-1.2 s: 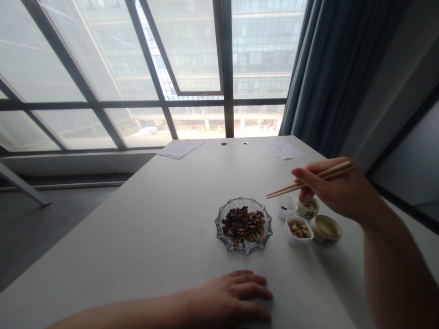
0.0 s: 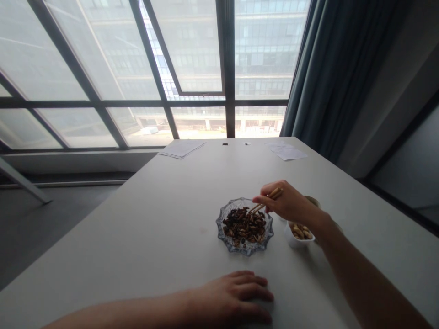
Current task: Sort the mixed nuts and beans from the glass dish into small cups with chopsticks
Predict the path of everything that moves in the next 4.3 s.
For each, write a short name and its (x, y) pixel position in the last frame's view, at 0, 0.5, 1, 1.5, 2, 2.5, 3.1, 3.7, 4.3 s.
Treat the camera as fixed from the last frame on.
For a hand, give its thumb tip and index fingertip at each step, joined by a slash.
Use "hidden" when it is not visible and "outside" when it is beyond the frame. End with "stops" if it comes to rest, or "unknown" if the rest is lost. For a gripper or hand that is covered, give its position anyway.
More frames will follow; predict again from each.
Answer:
pair of wooden chopsticks: (265, 201) (320, 180) (294, 187) (289, 234) (280, 237) (335, 230) (299, 245) (334, 232) (293, 245)
right hand: (248, 198)/(265, 210) (295, 171)/(306, 187) (278, 179)/(279, 190) (291, 221)/(282, 228) (286, 224)/(275, 230) (345, 218)/(326, 222) (295, 232)/(288, 240) (333, 221)/(321, 226) (288, 235)/(282, 244)

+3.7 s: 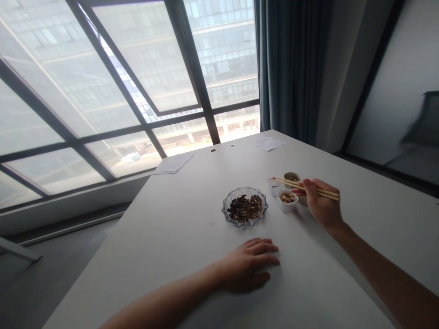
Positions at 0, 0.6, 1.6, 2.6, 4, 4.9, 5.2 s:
pair of wooden chopsticks: (305, 187) (280, 205) (279, 207) (278, 205) (284, 202) (288, 200) (303, 188)
right hand: (302, 179)/(297, 187) (275, 198)/(274, 209) (274, 198)/(273, 209) (274, 200)/(273, 208) (279, 196)/(277, 204) (286, 190)/(281, 197) (302, 179)/(296, 186)

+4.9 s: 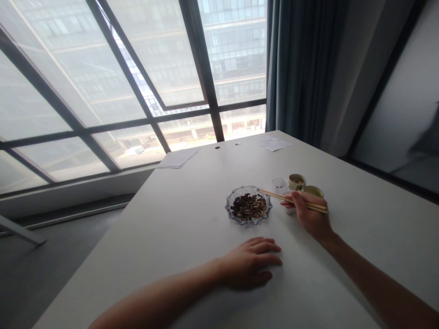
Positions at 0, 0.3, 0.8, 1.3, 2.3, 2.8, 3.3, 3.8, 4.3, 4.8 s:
pair of wooden chopsticks: (293, 201) (310, 190) (285, 207) (285, 208) (292, 206) (285, 209) (303, 199) (281, 214) (296, 206) (289, 208)
right hand: (292, 191)/(286, 198) (310, 180)/(302, 188) (280, 198)/(279, 210) (277, 201)/(281, 213) (283, 199)/(286, 212) (279, 203)/(281, 216) (297, 191)/(296, 202) (272, 206)/(282, 223) (294, 193)/(290, 209) (284, 198)/(283, 213)

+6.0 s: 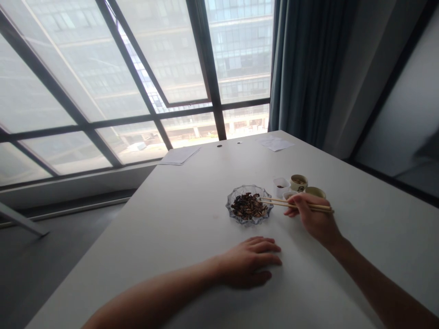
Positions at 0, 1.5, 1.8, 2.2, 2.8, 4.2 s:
pair of wooden chopsticks: (297, 205) (287, 210) (302, 201) (317, 189) (288, 207) (283, 209)
right hand: (293, 194)/(288, 204) (283, 200)/(279, 211) (300, 188)/(293, 196) (321, 177)/(313, 186) (283, 198)/(282, 209) (279, 202)/(274, 212)

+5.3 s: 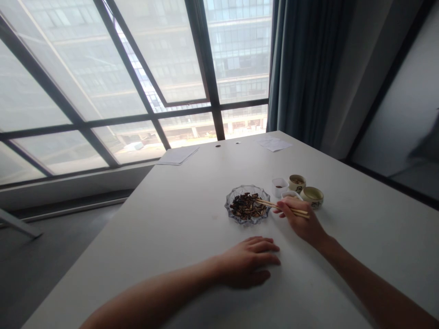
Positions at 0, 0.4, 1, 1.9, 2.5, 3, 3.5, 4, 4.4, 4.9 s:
pair of wooden chopsticks: (283, 208) (286, 207) (298, 200) (284, 207) (298, 199) (280, 211) (303, 197) (280, 215) stops
right hand: (277, 203)/(274, 212) (281, 200)/(280, 212) (295, 192)/(290, 200) (281, 200)/(277, 210) (292, 194)/(289, 200) (274, 207)/(276, 218) (298, 191)/(296, 198) (273, 208)/(278, 222) (277, 208)/(278, 221) (273, 210)/(281, 224)

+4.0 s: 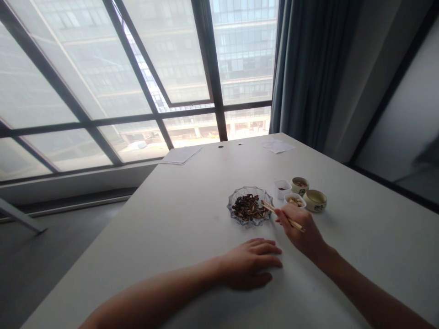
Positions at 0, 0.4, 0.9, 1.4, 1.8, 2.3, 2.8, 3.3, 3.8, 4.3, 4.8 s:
pair of wooden chopsticks: (283, 217) (285, 216) (284, 218) (288, 218) (285, 216) (292, 210) (287, 214) (298, 205) (304, 203) (284, 209) (289, 207)
right hand: (276, 210)/(281, 224) (280, 210)/(280, 223) (276, 212)/(284, 226) (281, 212)/(285, 226) (278, 211)/(283, 224) (287, 206)/(285, 212) (282, 206)/(281, 218) (296, 195)/(291, 204) (299, 192)/(296, 198) (281, 202)/(278, 210) (288, 197)/(283, 203)

